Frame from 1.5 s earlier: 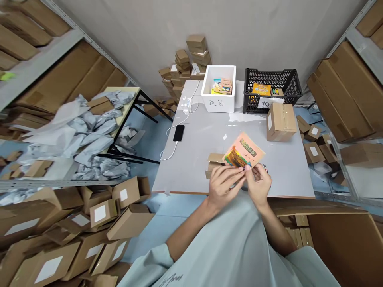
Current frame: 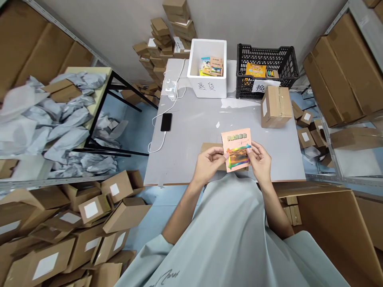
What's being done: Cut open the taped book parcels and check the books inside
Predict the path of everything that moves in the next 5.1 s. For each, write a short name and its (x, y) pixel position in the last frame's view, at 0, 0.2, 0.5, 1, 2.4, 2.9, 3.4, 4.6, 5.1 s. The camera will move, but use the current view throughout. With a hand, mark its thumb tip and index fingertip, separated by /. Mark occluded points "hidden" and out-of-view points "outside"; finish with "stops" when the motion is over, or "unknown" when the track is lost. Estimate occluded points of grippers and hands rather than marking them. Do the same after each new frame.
pink illustrated book: (237, 150) (233, 147) (237, 141) (242, 148) (238, 152) (237, 148) (234, 154) (238, 147) (238, 149)
left hand: (230, 153)/(226, 152) (233, 152)/(225, 152) (239, 155)/(234, 154) (228, 150)/(229, 150) (223, 148)/(223, 148) (227, 151)/(225, 144) (227, 147)/(224, 154) (226, 154)/(223, 148) (229, 156)/(228, 155)
right hand: (247, 148)/(247, 142) (242, 153)/(245, 145) (234, 160)/(233, 155) (249, 152)/(251, 154) (249, 150)/(244, 146) (249, 147)/(249, 144) (243, 149)/(245, 155) (246, 155)/(250, 147) (244, 150)/(245, 147)

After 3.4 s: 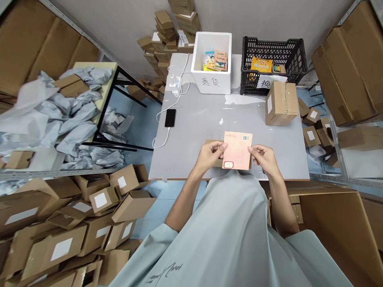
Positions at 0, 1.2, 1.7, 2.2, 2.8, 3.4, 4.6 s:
pink illustrated book: (237, 151) (241, 145) (241, 147) (246, 148) (232, 159) (211, 55) (211, 55)
opened empty cardboard box: (220, 155) (220, 155) (220, 155) (220, 155) (220, 155) (220, 155) (151, 181)
left hand: (230, 144)/(227, 151) (229, 151)/(226, 144) (232, 153)/(231, 153) (245, 162)/(246, 158) (223, 161)/(224, 144) (161, 64)/(156, 54) (149, 212)/(151, 193)
right hand: (247, 147)/(249, 153) (249, 152)/(254, 145) (248, 147)/(248, 145) (236, 148)/(233, 145) (236, 155)/(236, 152) (221, 76)/(224, 77) (202, 160)/(202, 162)

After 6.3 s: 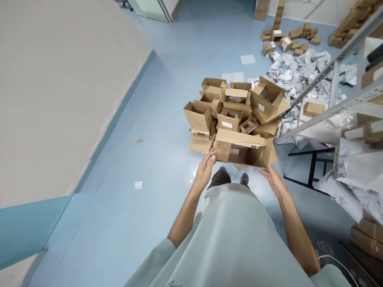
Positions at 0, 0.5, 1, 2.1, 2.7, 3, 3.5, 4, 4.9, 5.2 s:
opened empty cardboard box: (242, 150) (195, 84) (182, 65) hidden hidden hidden hidden hidden hidden hidden
left hand: (214, 156)/(218, 152) (183, 100)/(190, 102) unknown
right hand: (267, 163)/(260, 161) (227, 112)/(226, 117) (211, 91)/(209, 95) outside outside outside outside outside outside outside

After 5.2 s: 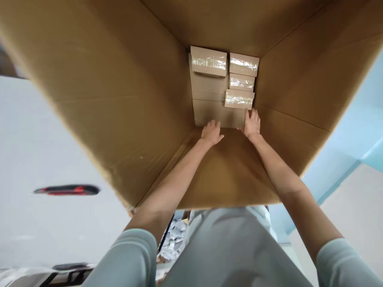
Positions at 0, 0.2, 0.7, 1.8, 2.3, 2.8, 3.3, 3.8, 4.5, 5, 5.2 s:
yellow-taped cardboard parcel: (239, 99) (239, 99) (236, 102) outside outside outside stops
small taped cardboard parcel: (242, 82) (242, 82) (242, 82) (242, 82) (242, 82) (242, 82) (237, 83) (235, 88) (222, 135) outside outside
left hand: (222, 136)/(218, 121) (233, 117)/(229, 92) (231, 107)/(236, 94) unknown
right hand: (234, 125)/(246, 109) (234, 108)/(248, 91) (243, 112)/(242, 95) outside (23, 273)/outside (237, 121)/(247, 104) (240, 90)/(246, 80) (241, 95)/(244, 83) (234, 155)/(233, 135) outside outside

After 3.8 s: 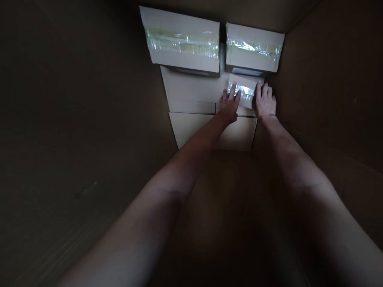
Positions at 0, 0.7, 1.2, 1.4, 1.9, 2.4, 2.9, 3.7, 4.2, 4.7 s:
small taped cardboard parcel: (244, 91) outside hidden hidden hidden hidden hidden hidden hidden hidden
wide taped cardboard parcel: (183, 42) (183, 42) (183, 42) (183, 42) (183, 42) (183, 42) (183, 42) (167, 56) (172, 112) (149, 246)
medium taped cardboard parcel: (254, 49) (254, 49) (254, 49) (254, 49) (254, 49) (254, 49) (254, 49) (260, 73) (249, 119) (265, 221)
left hand: (238, 116)/(239, 90) outside unknown
right hand: (254, 102)/(260, 82) outside unknown

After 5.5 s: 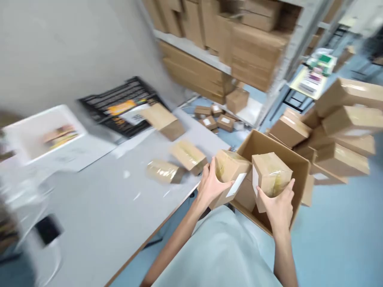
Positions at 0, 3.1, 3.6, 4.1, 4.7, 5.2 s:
tall taped parcel with white label: (162, 121) (162, 121) (162, 121) (164, 122) (174, 130) (190, 126)
yellow-taped cardboard parcel: (189, 156) (182, 160) (151, 152) (129, 136) stops
wide taped cardboard parcel: (229, 177) (73, 188) stops
medium taped cardboard parcel: (271, 180) (103, 170) stops
left hand: (230, 184)/(213, 159) (182, 176)/(185, 170) (157, 165)/(155, 160) (130, 167)/(132, 164) (165, 142)/(161, 138) unknown
right hand: (257, 186)/(294, 179) (190, 158)/(199, 158) (160, 157)/(168, 153) (146, 136)/(153, 128) (168, 139)/(182, 133) (184, 131)/(186, 131)

